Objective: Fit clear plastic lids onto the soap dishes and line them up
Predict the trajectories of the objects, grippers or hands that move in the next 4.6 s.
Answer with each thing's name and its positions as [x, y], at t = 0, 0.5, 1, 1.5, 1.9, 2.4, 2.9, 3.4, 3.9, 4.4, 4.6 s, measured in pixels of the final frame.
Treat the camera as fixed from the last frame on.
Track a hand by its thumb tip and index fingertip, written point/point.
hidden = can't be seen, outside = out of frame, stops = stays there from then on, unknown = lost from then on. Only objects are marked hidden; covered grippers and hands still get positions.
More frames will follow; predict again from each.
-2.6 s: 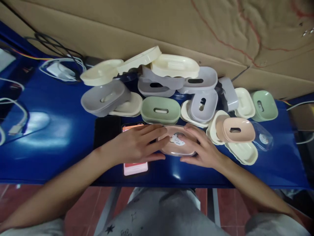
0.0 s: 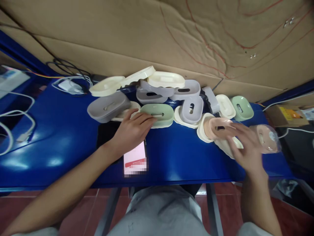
green soap dish: [158, 114] [169, 129] [171, 139] [172, 138] [172, 138] [185, 126] [170, 136] [168, 136] [169, 134] stops
cream soap dish base: [163, 125] [163, 125] [163, 125] [163, 125] [157, 116] [170, 139] hidden hidden hidden hidden hidden
left hand: [149, 124]/[158, 121] [157, 140]/[166, 140] [158, 150]/[170, 149] [166, 154]/[171, 150] [150, 126]/[154, 125] [161, 151]/[170, 152] [163, 150]/[168, 147] [162, 152]/[167, 146] [161, 149]/[167, 146] [161, 146]/[168, 143] [163, 148]/[169, 138]
right hand: [227, 138]/[226, 128] [202, 119]/[199, 111] [234, 121]/[229, 121] [207, 138]/[202, 132] [179, 152]/[175, 146] [188, 142]/[188, 135] [178, 149]/[172, 146] [173, 149]/[169, 144] [239, 134]/[240, 125] [232, 135]/[238, 124] [236, 133]/[244, 121]

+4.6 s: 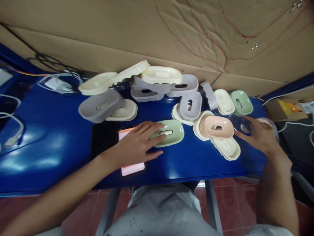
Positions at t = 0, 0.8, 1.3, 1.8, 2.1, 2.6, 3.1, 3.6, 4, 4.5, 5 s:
green soap dish: [166, 132] [161, 137] [159, 138] [159, 142] [222, 131] [247, 127] [239, 129] stops
clear plastic lid with sticker: [243, 126] [167, 137] [166, 139] [167, 139] [230, 131] [249, 127] [247, 128] stops
pink soap dish: [218, 127] [218, 127] [218, 127] [218, 127] [218, 127] [218, 127] [218, 127] [206, 135] [203, 138] [170, 134] [168, 131]
cream soap dish base: [201, 126] [201, 126] [201, 126] [201, 126] [201, 126] [201, 126] [201, 126] [179, 143] [170, 141] hidden hidden
left hand: [160, 147]/[166, 137] [164, 154]/[163, 119] [162, 154]/[166, 123] [160, 155]/[168, 125] [162, 153]/[169, 127] [161, 147]/[168, 141] [160, 145]/[164, 142] [161, 155]/[173, 147] [159, 156]/[161, 143] [159, 145]/[167, 132] [158, 144]/[163, 131]
right hand: [236, 130]/[244, 117] [168, 152]/[162, 131] [166, 153]/[161, 133] [167, 154]/[161, 134] [213, 144]/[237, 123] [233, 131]/[254, 121] [219, 145]/[219, 136] [185, 159]/[175, 152] [204, 155]/[202, 144] [171, 147]/[162, 141] [171, 145]/[164, 138]

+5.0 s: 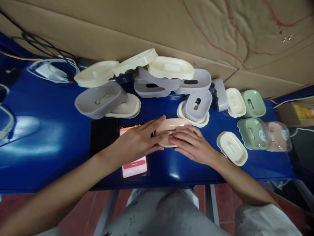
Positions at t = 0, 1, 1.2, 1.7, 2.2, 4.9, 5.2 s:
pink soap dish: [174, 132] [173, 135] [172, 135] [174, 135] [174, 139] [175, 135] [176, 135]
clear plastic lid with sticker: hidden hidden [218, 88] [227, 90] [239, 110] [176, 134] [177, 133]
left hand: [162, 146]/[169, 132] [162, 147]/[167, 135] [161, 146]/[167, 135] [161, 147]/[168, 135] [161, 148]/[170, 126] stops
right hand: [176, 147]/[170, 140] [215, 101]/[216, 87] [215, 94]/[212, 86] [220, 87]/[220, 83] [249, 109]/[249, 100] unknown

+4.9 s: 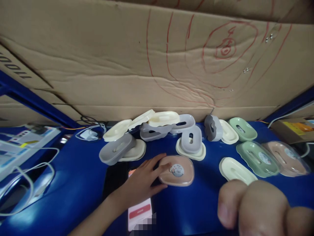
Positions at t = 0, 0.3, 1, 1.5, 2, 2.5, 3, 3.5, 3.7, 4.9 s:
pink soap dish: [176, 171] [177, 170] [173, 171] [248, 148] [281, 151] stops
clear plastic lid with sticker: [177, 170] [178, 168] [174, 170] [254, 150] [286, 150] stops
gray soap dish: [191, 139] [191, 139] [191, 139] [191, 139] [191, 139] [192, 140] [185, 157] [195, 157] [193, 158] [175, 168]
cream soap dish base: [190, 151] [190, 151] [190, 151] [190, 151] [190, 151] [188, 150] [187, 170] [191, 167] [180, 172] hidden
left hand: [161, 184]/[172, 166] [163, 182]/[172, 164] [165, 185]/[169, 163] [167, 182]/[175, 166] [166, 182]/[172, 171] [166, 183]/[171, 171] [167, 185]/[177, 172] [174, 198]/[183, 182] [165, 182]/[172, 176] [164, 179]/[168, 173]

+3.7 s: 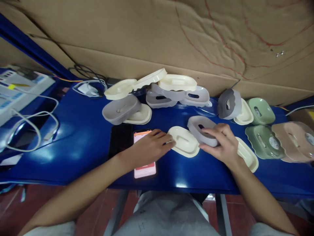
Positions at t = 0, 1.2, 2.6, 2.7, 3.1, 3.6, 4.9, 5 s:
gray soap dish: [203, 130] [181, 137] [179, 136] [178, 136] [183, 133] [294, 182] [289, 178] [289, 178]
clear plastic lid with sticker: [206, 106] [206, 106] [181, 134] [180, 135] [184, 132] [300, 184] [296, 178] [296, 178]
cream soap dish base: [246, 155] [246, 155] [246, 155] [246, 155] [246, 155] [246, 155] [222, 149] [207, 149]
left hand: [169, 147]/[176, 144] [169, 145]/[173, 141] [172, 147]/[174, 140] [172, 148]/[173, 141] [171, 147]/[178, 137] [171, 149]/[173, 145] [171, 149]/[175, 145] [172, 150]/[179, 144]
right hand: [200, 145]/[205, 131] [201, 125]/[207, 110] [182, 151]/[176, 135] [182, 151]/[176, 136] [188, 146]/[183, 130] [270, 189]/outside [216, 165]/[210, 155] [213, 158]/[207, 148]

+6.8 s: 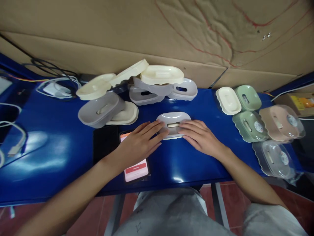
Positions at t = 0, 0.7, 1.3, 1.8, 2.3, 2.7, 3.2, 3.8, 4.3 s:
gray soap dish: [174, 125] [172, 128] [170, 128] [171, 130] [171, 132] [175, 128] [178, 127] [181, 131] [181, 131]
cream soap dish base: [95, 87] [95, 87] [95, 87] [95, 87] [95, 87] [100, 85] [82, 89] [191, 127] [200, 108]
clear plastic lid: hidden hidden hidden hidden hidden [107, 94] [107, 94] [107, 94] [101, 100]
left hand: [160, 141]/[169, 131] [158, 140]/[166, 137] [160, 142]/[163, 139] [159, 142]/[162, 141] [162, 146]/[162, 142] [124, 104]/[117, 93] [80, 101]/[74, 97] [140, 128]/[140, 112] [109, 103]/[99, 90]
right hand: [186, 136]/[177, 132] [182, 139]/[176, 136] [180, 139]/[175, 137] [178, 144]/[172, 141] [177, 145]/[172, 143] [179, 143]/[175, 140] [181, 142]/[177, 138] [204, 138]/[199, 131] [202, 120]/[194, 112]

